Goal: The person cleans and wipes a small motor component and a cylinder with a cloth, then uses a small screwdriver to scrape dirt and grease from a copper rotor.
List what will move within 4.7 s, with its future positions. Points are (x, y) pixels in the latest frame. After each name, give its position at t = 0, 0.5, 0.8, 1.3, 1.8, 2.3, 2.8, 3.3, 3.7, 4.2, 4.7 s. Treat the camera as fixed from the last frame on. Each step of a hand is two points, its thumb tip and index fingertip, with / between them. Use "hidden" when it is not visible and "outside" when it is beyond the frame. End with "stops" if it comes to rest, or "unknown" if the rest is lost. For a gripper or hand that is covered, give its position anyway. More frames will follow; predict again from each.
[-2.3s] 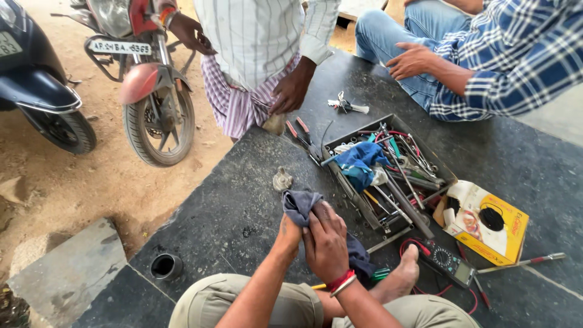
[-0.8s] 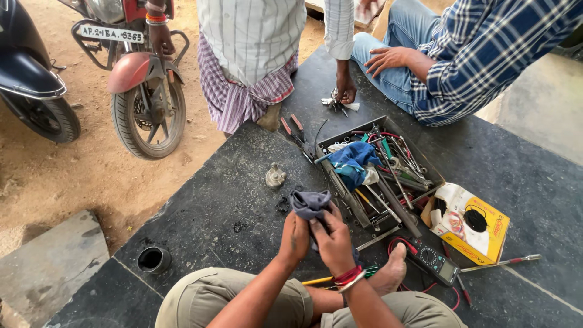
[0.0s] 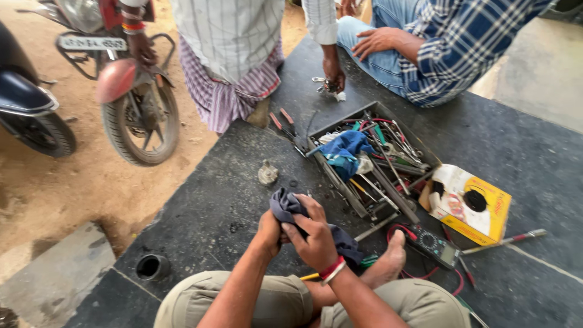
dark blue-grey cloth: (290, 208) (289, 212) (293, 213) (324, 206) (292, 206) (286, 206) (281, 212) (280, 212) (279, 213) (284, 211) (242, 204)
round metal motor end cap: hidden hidden hidden (288, 210) (278, 209) (270, 209) hidden hidden hidden hidden hidden
left hand: (280, 203)/(289, 215) (281, 208)/(290, 211) (287, 211)/(295, 221) (278, 186)/(298, 197) (273, 193)/(285, 203) (264, 191)/(275, 201) (260, 196)/(276, 208) (261, 195)/(274, 203) (255, 198)/(276, 210) (267, 197)/(280, 202) (202, 188)/(219, 177)
right hand: (285, 225)/(285, 214) (286, 234)/(283, 219) (291, 229)/(289, 214) (338, 199)/(322, 192) (285, 224)/(291, 212) (284, 229)/(286, 213) (284, 234)/(280, 221) (279, 231)/(282, 219) (281, 235)/(283, 223) (281, 228)/(278, 216) (322, 225)/(316, 218)

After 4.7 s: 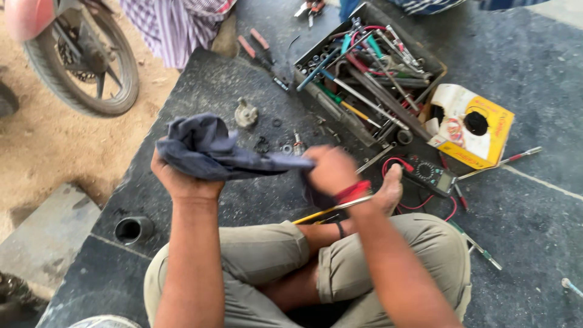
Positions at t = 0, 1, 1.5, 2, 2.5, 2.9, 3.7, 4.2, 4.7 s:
dark blue-grey cloth: (217, 152) (190, 159) (175, 154) (177, 150) (198, 152) (197, 146) (224, 108) (105, 101) (151, 178)
brown piece of sandpaper: hidden (306, 174) (361, 103) (327, 147) stops
left hand: (165, 138)/(183, 123) (136, 139)/(153, 123) (121, 136)/(139, 124) (132, 134)/(153, 132) (157, 127)/(176, 122) (158, 124)/(171, 115) (242, 94)/(267, 86) (21, 100)/(52, 78) (91, 156)/(118, 136)
right hand: (309, 167)/(303, 160) (306, 185)/(318, 172) (359, 122)/(367, 126) (359, 141)/(361, 132) (337, 187)/(327, 186) (450, 178)/(444, 172) (427, 286)/(430, 277) (480, 179)/(480, 169) (262, 192)/(255, 183)

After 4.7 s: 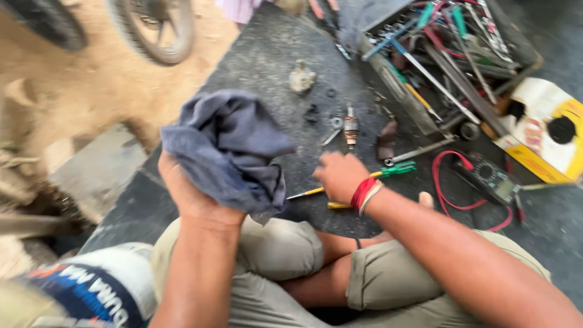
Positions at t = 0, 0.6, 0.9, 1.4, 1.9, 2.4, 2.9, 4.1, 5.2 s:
dark blue-grey cloth: (230, 150) (245, 137) (249, 131) (253, 127) (265, 133) (330, 154) (337, 169) (379, 154) (371, 131)
round metal motor end cap: hidden hidden hidden hidden hidden hidden hidden (321, 138) (339, 152)
brown piece of sandpaper: (386, 139) (386, 139) (386, 139) (395, 131) (436, 137) stops
left hand: (176, 114)/(207, 97) (197, 106)/(222, 93) (205, 105)/(226, 102) (209, 99)/(233, 92) (229, 99)/(246, 92) (313, 125)/(332, 126) (319, 120)/(357, 130) (282, 105)/(332, 118) (315, 119)/(345, 134)
right hand: (323, 181)/(317, 169) (346, 157)/(351, 128) (356, 152)/(359, 137) (385, 146)/(388, 134) (440, 118)/(440, 112) (386, 110)/(371, 88) (340, 167)/(337, 151) (400, 145)/(368, 146) (358, 164)/(367, 141)

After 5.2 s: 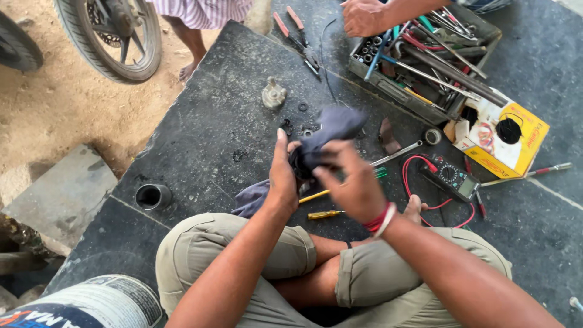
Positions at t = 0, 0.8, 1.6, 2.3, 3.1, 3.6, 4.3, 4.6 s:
dark blue-grey cloth: (326, 141) (317, 167) (306, 164) (295, 145) (304, 151) (308, 158) (304, 158) (299, 150)
round metal motor end cap: (302, 162) (302, 176) (303, 168) hidden hidden (299, 165) hidden hidden
left hand: (276, 135)/(305, 145) (295, 148)/(313, 164) (294, 145)/(311, 153) (298, 146)/(306, 155) (292, 148)/(308, 164) (277, 133)/(306, 147) (286, 137)/(304, 162) (275, 134)/(288, 165)
right hand: (318, 172)/(323, 151) (312, 186)/(310, 176) (318, 169)/(321, 156) (317, 169)/(314, 164) (309, 176)/(310, 171) (317, 164)/(316, 159) (310, 174)/(306, 163) (308, 177)/(306, 168)

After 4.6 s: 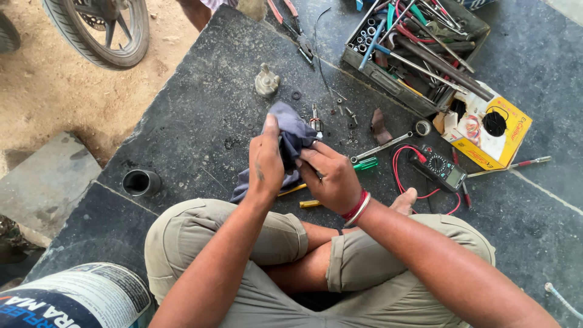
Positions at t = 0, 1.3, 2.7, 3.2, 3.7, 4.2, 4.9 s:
dark blue-grey cloth: (291, 135) (298, 134) (303, 150) (289, 185) (293, 186) (290, 192) (292, 180)
round metal motor end cap: hidden (286, 147) (284, 146) (288, 163) hidden hidden (290, 154)
left hand: (267, 118)/(280, 151) (264, 125)/(290, 133) (259, 119)/(295, 133) (285, 121)/(306, 150) (284, 123)/(308, 151) (288, 126)/(310, 159) (262, 129)/(300, 145)
right hand: (301, 162)/(299, 153) (303, 155)/(307, 142) (294, 160)/(292, 147) (295, 170)/(296, 161) (296, 175)/(293, 166) (290, 175)/(289, 168) (293, 155)/(300, 150)

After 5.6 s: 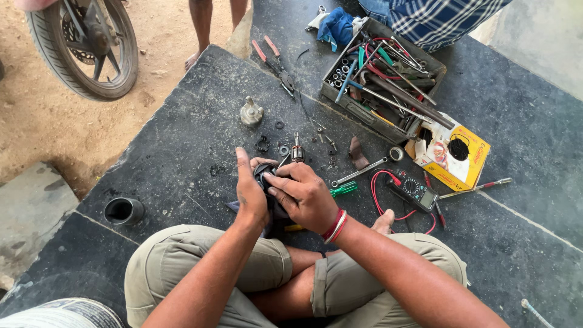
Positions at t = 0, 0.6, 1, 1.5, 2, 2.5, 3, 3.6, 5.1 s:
dark blue-grey cloth: (273, 208) (282, 211) (287, 209) (275, 219) (293, 208) (285, 206) (278, 213) (282, 216) (287, 214)
round metal motor end cap: (266, 178) (271, 186) (268, 177) (267, 174) (268, 169) (273, 167) (274, 173) (274, 171) (269, 173)
left hand: (237, 154)/(273, 166) (248, 149)/(280, 171) (237, 143)/(276, 162) (237, 139)/(278, 159) (240, 139)/(274, 156) (254, 145)/(275, 156) (263, 148)/(281, 164) (253, 149)/(279, 165) (239, 150)/(275, 162)
right hand: (273, 192)/(266, 178) (284, 197)/(278, 189) (288, 180)/(281, 167) (289, 223)/(285, 215) (299, 178)/(300, 180) (281, 201)/(283, 184) (280, 212)/(275, 193) (277, 200)/(268, 191) (285, 206)/(290, 194)

